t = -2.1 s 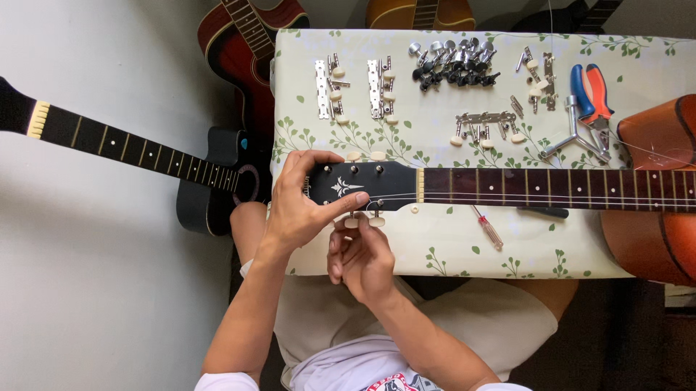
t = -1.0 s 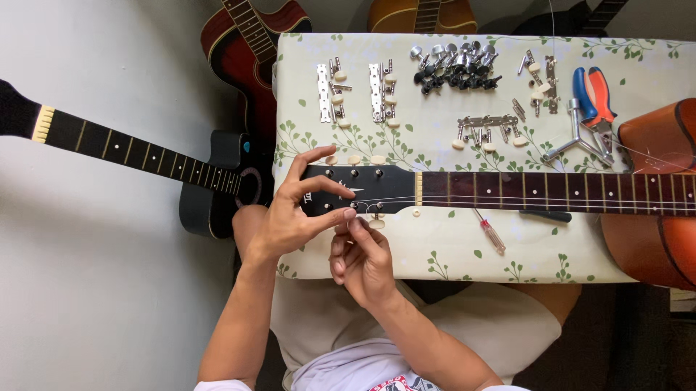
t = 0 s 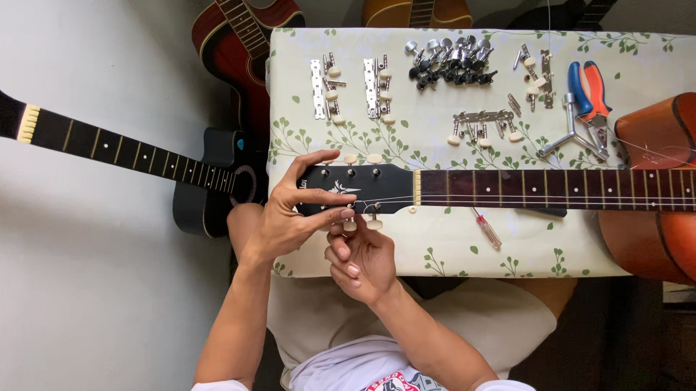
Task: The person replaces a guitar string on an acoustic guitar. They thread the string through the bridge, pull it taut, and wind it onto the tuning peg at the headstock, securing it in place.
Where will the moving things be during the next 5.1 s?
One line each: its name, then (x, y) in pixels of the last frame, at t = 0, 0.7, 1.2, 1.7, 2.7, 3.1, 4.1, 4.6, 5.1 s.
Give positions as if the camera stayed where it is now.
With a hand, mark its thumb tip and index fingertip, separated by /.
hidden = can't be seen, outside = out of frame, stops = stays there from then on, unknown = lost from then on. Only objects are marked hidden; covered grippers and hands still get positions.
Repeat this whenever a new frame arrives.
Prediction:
right hand: (358, 216)/(337, 235) (358, 219)/(334, 229) (348, 225)/(343, 234) (344, 222)/(341, 236) (352, 220)/(342, 233) (357, 220)/(338, 231) (359, 220)/(334, 229) (359, 221)/(349, 231) (344, 222)/(350, 232)

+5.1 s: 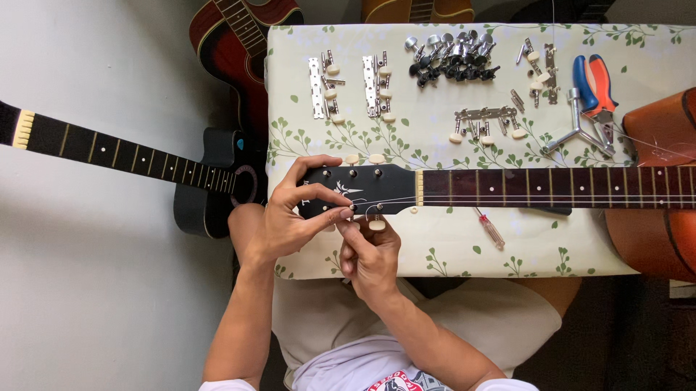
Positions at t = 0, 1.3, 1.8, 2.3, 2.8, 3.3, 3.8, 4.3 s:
right hand: (344, 221)/(350, 231) (360, 222)/(353, 232) (346, 224)/(352, 237) (351, 218)/(353, 229) (358, 214)/(346, 228) (359, 220)/(343, 228) (346, 222)/(348, 230) (350, 219)/(347, 234)

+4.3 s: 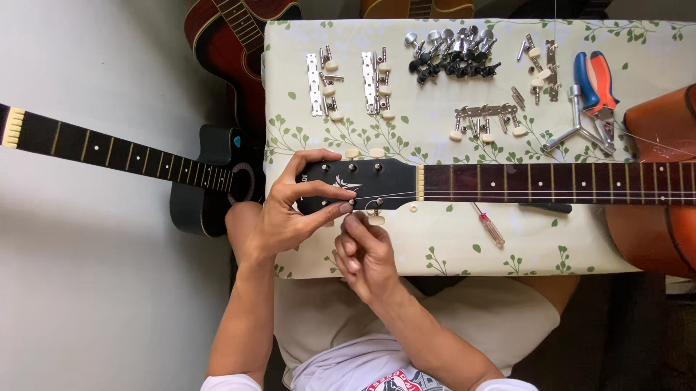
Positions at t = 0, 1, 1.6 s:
right hand: (349, 216)/(346, 231) (340, 220)/(346, 230) (350, 250)/(355, 262)

